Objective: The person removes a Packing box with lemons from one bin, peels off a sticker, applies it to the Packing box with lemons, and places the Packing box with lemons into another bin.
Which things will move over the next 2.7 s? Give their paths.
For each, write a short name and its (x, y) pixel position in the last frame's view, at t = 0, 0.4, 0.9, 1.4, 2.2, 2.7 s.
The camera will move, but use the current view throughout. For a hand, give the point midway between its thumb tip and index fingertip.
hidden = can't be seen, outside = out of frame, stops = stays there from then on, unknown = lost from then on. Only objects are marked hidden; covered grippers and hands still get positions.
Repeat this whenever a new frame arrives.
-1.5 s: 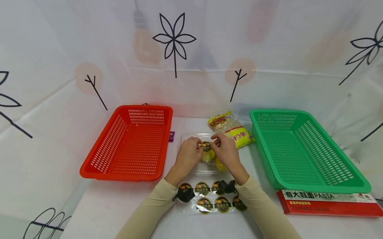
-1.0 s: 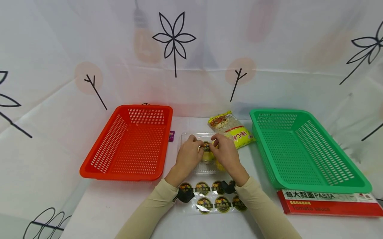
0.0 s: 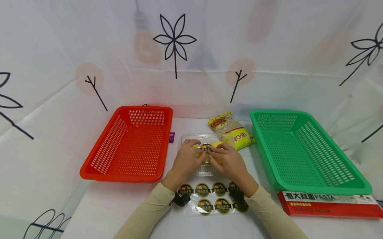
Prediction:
left hand: (210, 152) (206, 147) (189, 143) (194, 143) (195, 149) (192, 147)
right hand: (214, 155) (214, 157) (214, 156) (221, 150) (262, 133) (300, 139)

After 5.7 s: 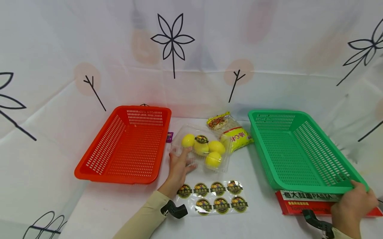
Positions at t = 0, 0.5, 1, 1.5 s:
clear plastic box of lemons: (202, 150) (204, 148) (217, 143) (232, 140)
round black and gold sticker: (201, 139) (204, 137) (214, 132) (230, 127)
left hand: (189, 147) (190, 145) (197, 138) (211, 131)

